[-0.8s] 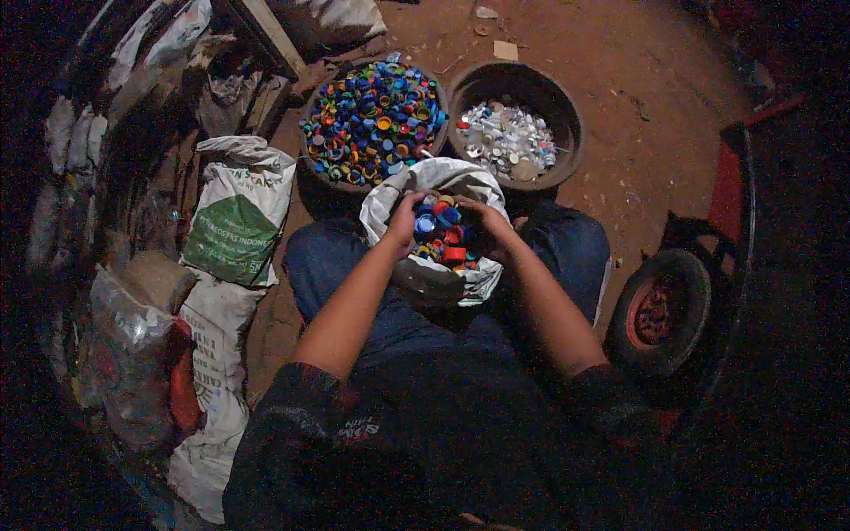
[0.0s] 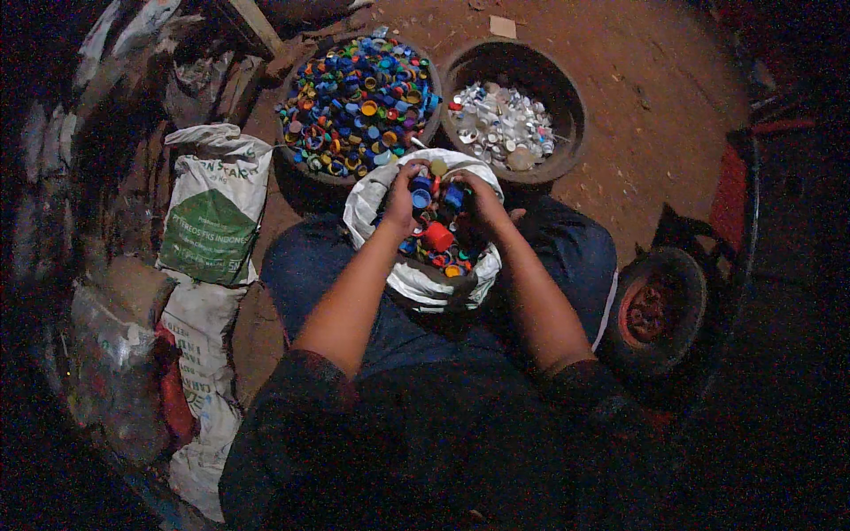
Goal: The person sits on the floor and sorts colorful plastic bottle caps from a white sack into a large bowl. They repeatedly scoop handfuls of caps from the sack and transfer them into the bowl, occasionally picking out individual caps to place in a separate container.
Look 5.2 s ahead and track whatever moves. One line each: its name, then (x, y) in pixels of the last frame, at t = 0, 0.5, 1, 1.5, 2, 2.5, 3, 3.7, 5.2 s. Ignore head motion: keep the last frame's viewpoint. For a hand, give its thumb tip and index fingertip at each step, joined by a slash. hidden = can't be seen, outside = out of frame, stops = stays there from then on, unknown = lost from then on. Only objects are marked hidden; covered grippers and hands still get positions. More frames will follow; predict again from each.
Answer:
handful of blue and red bottle caps: (422, 194) (423, 190) (425, 192) (432, 193) (430, 208) (431, 203) (426, 194) (413, 163) (365, 149)
handful of dark blue mixed bottle caps: (454, 196) (458, 200) (474, 188) (486, 170) (464, 187) (467, 185) (522, 153) (459, 162) (377, 93)
left hand: (415, 168)/(429, 168) (428, 171)/(427, 165) (428, 176)/(427, 169) (436, 178)/(437, 171) (445, 201)/(447, 186) (445, 199)/(450, 188) (436, 184)/(439, 176) (412, 144)/(415, 139) (358, 139)/(365, 136)
right hand: (458, 178)/(449, 179) (456, 178)/(448, 181) (478, 159)/(465, 165) (485, 147)/(480, 141) (453, 192)/(445, 178) (453, 188)/(450, 173) (544, 129)/(521, 126) (468, 136)/(442, 139) (363, 86)/(365, 78)

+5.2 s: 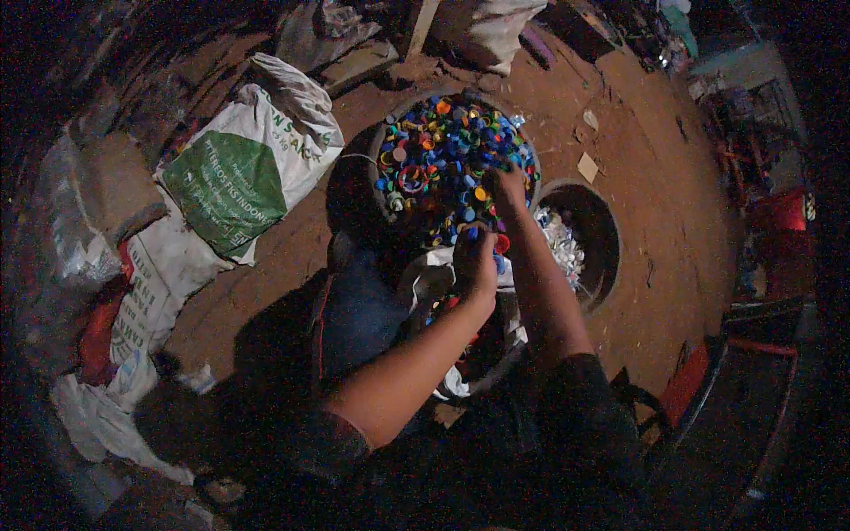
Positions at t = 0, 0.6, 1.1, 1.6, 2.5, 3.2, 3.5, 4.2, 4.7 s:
handful of blue and red bottle caps: (486, 244) (483, 236) (482, 236) (486, 240) (543, 283) (500, 168) (487, 137) hidden hidden
left hand: (489, 233)/(490, 230) (488, 231)/(484, 229) (489, 228)/(486, 226) (492, 229)/(490, 228) (558, 272)/(559, 267) (485, 240)/(481, 237) (491, 240)/(484, 235) (491, 238)/(486, 235) (488, 229)/(483, 225)
right hand: (488, 167)/(491, 158) (467, 136)/(457, 116) (457, 151)/(457, 134) (487, 147)/(489, 133) (552, 270)/(546, 259) (513, 137)/(503, 135) (478, 144)/(488, 123) (495, 138)/(507, 124) (556, 253)/(551, 254)

